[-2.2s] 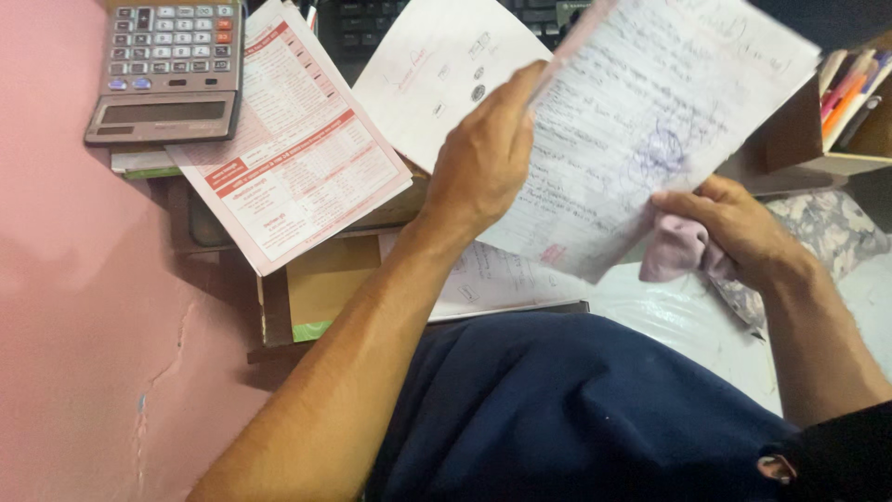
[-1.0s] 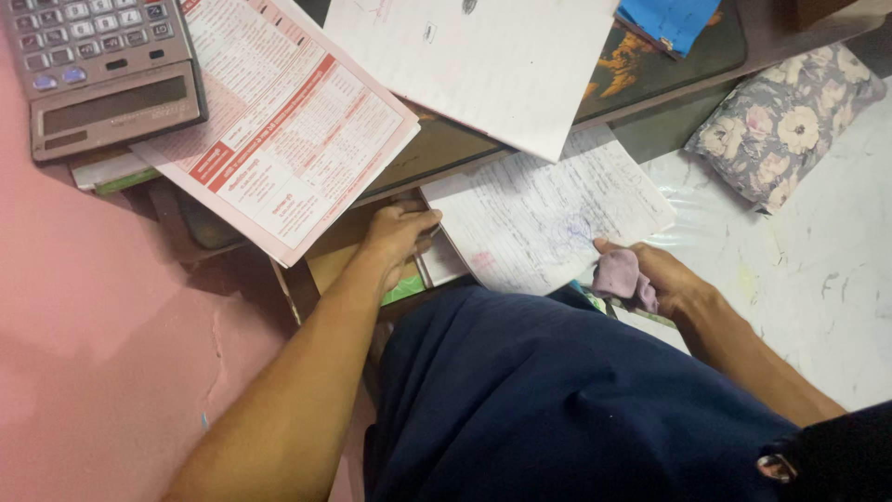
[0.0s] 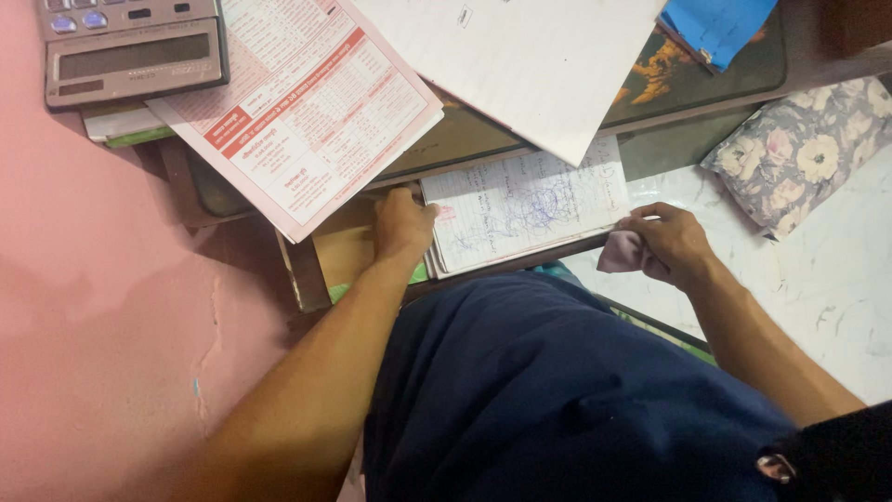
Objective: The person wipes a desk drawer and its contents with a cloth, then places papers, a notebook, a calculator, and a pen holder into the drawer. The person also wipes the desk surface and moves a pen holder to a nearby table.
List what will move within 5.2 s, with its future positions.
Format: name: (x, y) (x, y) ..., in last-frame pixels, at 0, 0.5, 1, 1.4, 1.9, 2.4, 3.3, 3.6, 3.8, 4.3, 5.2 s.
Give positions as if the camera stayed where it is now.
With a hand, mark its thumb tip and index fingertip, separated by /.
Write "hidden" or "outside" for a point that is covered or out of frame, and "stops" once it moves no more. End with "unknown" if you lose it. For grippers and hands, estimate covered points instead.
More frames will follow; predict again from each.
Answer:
handwritten paper stack with blue scribbles: (524, 204) (491, 260) stops
white paper booklet with black doodles: (523, 56) (523, 56) (541, 15) (513, 60) (486, 85) (465, 151) (541, 129) (632, 118) (597, 167) (584, 174) (534, 63)
lilac cloth: (627, 254) (650, 157) (690, 167) (609, 133) (467, 158) (342, 62) (718, 217) (524, 118) (611, 50) (652, 76) (702, 86)
left hand: (437, 203)/(416, 191) (509, 135)/(504, 141) (524, 105)/(524, 106) (512, 167)/(469, 161) (399, 150)/(356, 115) (377, 194)/(334, 140) (420, 139)/(428, 124) (496, 131)/(510, 131) (487, 154)/(500, 156) (486, 164)/(502, 166) (415, 135)/(425, 111)
right hand: (631, 218)/(627, 223) (673, 98)/(646, 121) (708, 113)/(684, 131) (646, 102)/(620, 100) (489, 185)/(451, 158) (349, 89)/(318, 66) (724, 214)/(713, 184) (538, 167)/(518, 132) (604, 52)/(577, 45) (634, 72)/(627, 32) (695, 110)/(709, 78)

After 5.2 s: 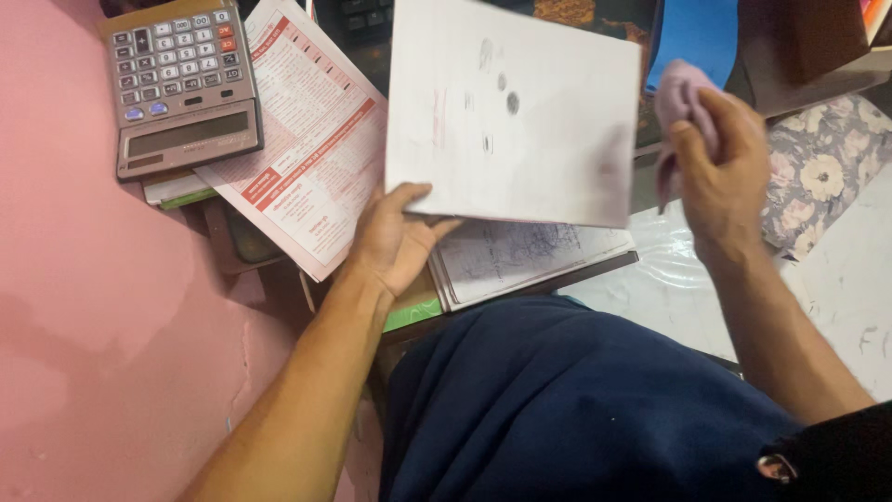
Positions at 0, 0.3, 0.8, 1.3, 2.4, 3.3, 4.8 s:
white paper booklet with black doodles: (513, 114) (502, 151) (484, 156) (487, 176) (463, 114) (470, 160) (456, 161)
lilac cloth: (683, 109) (468, 169) (649, 123) (458, 155) (642, 136) (437, 163) (452, 213)
left hand: (421, 178)/(430, 154) (425, 201)/(425, 198) (410, 214)/(413, 200) (439, 237)/(425, 200) (353, 134)/(340, 132) (372, 212)/(358, 175) (362, 213)/(356, 204)
right hand: (678, 131)/(689, 100) (479, 227)/(461, 189) (644, 148)/(648, 117) (499, 190)/(452, 174) (635, 72)/(626, 97) (445, 200)/(428, 160) (463, 227)/(451, 204)

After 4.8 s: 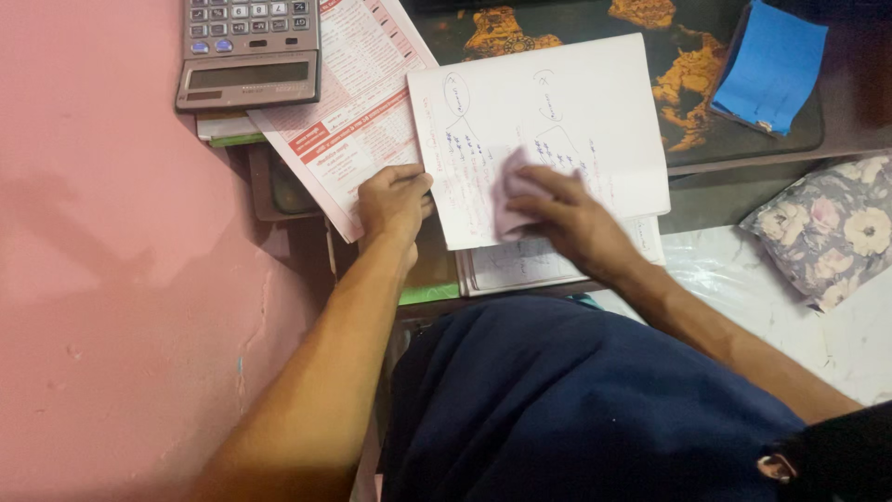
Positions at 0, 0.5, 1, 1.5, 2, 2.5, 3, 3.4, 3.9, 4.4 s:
white paper booklet with black doodles: (538, 139) (531, 140) (600, 92) (555, 141) (542, 273) (538, 230) (532, 232) (529, 234) (522, 250) (522, 250)
lilac cloth: (521, 192) (739, 214) (690, 243) (713, 243) (693, 352) (678, 269) (660, 267) (647, 275) (772, 169) (711, 218)
small blue notebook: (771, 67) (771, 67) (771, 67) (771, 67) (771, 67) (771, 67) (771, 67) (771, 67) (749, 84) (659, 142)
left hand: (430, 178)/(425, 169) (430, 181)/(438, 152) (511, 94)/(516, 65) (456, 158)/(460, 140) (467, 325)/(453, 286) (463, 263)/(448, 235) (464, 264)/(448, 242) (459, 269)/(439, 237) (515, 241)/(508, 246) (649, 197)/(626, 216)
right hand: (530, 207)/(520, 184) (754, 193)/(739, 193) (686, 210)/(682, 197) (719, 180)/(678, 214) (664, 309)/(671, 343) (674, 244)/(661, 241) (656, 249)/(657, 247) (647, 259)/(644, 256) (788, 122)/(807, 136) (690, 187)/(718, 207)

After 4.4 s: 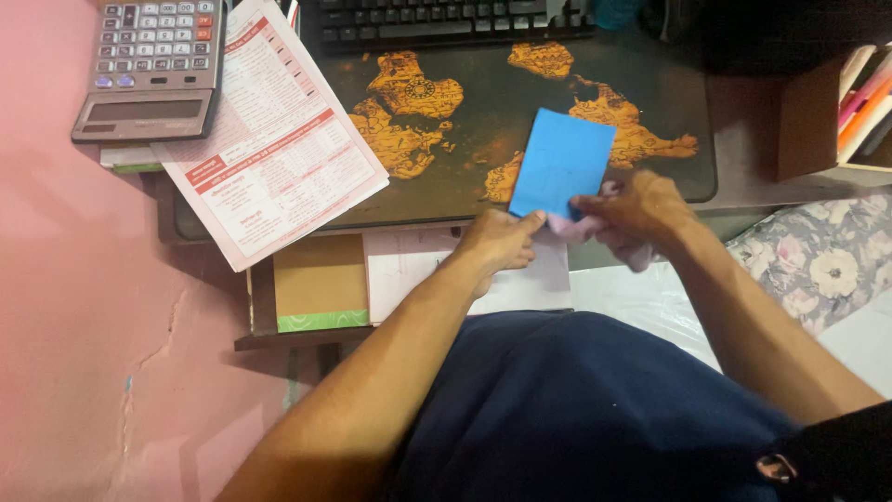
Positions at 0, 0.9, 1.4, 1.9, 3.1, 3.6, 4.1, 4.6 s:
lilac cloth: (606, 233) (651, 199) (617, 228) (625, 230) (620, 295) (700, 349) (772, 283) (762, 269)
small blue notebook: (563, 165) (508, 176) (527, 189) (539, 205) (576, 213) (653, 248) (721, 235) (708, 227)
small dark wooden drawer: (697, 233) (697, 233) (709, 200) (693, 217) (698, 236) (775, 232) stops
left hand: (543, 214)/(534, 234) (473, 194)/(472, 205) (505, 211)/(487, 190) (530, 226)/(511, 204) (563, 233)/(547, 211) (631, 263)/(622, 245) (665, 269)/(652, 245) (633, 269)/(623, 255)
right hand: (584, 204)/(614, 223) (687, 164)/(672, 175) (632, 185)/(609, 179) (645, 197)/(622, 193) (627, 259)/(614, 257) (684, 312)/(648, 314) (743, 260)/(729, 272) (731, 259)/(742, 272)

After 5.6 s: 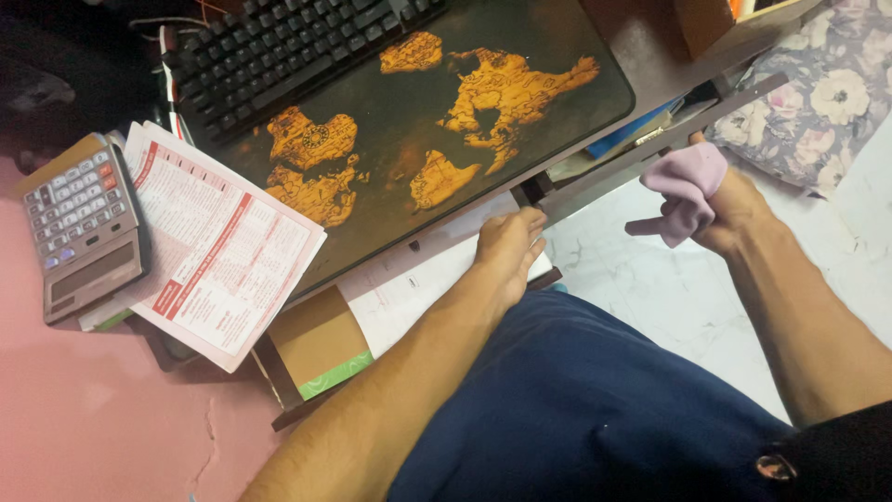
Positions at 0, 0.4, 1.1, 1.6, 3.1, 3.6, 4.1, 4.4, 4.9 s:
lilac cloth: (683, 191) (657, 147) (534, 233) (353, 259) (430, 270) (511, 245) (468, 263) (450, 276) (367, 269)
small dark wooden drawer: (641, 146) (590, 170) (543, 183) stops
grey desktop calculator: (86, 230) (86, 230) (86, 230) (71, 257) (324, 172) (321, 368) (288, 399) (300, 354) (256, 386)
red and white printed forms: (216, 244) (216, 244) (216, 244) (216, 244) (216, 244) (216, 244) (216, 244) (216, 244) (216, 265)
left hand: (537, 214)/(542, 215) (506, 212)/(506, 208) (168, 306)/(197, 294) (106, 272)/(115, 274) (313, 265)/(332, 240) (327, 432)/(339, 404) (324, 436)/(324, 421) (334, 375)/(332, 375) (176, 372)/(196, 370)
right hand: (673, 154)/(679, 168) (640, 125)/(670, 137) (525, 196)/(524, 230) (356, 266)/(345, 226) (400, 210)/(392, 224) (508, 219)/(487, 237) (466, 241)/(445, 253) (451, 255)/(434, 265) (367, 263)/(362, 235)

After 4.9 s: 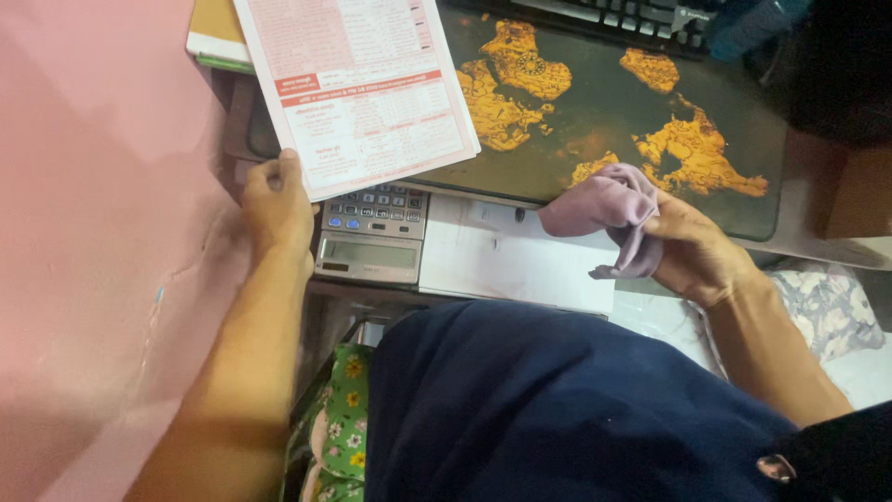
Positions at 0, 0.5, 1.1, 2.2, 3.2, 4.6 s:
lilac cloth: (606, 213) (637, 189) (525, 162) (542, 50) (635, 174) (668, 113)
red and white printed forms: (360, 84) (430, 125) (487, 125) (480, 153) (507, 150) (534, 148)
left hand: (291, 152)/(294, 165) (443, 212)/(432, 196) (440, 190)/(450, 200) (408, 188)/(406, 185) (446, 144)/(440, 114) (539, 216)/(551, 207)
right hand: (646, 213)/(609, 183) (670, 160)/(657, 144) (514, 200)/(517, 153) (543, 67)/(552, 33) (658, 166)/(665, 146) (668, 128)/(667, 102)

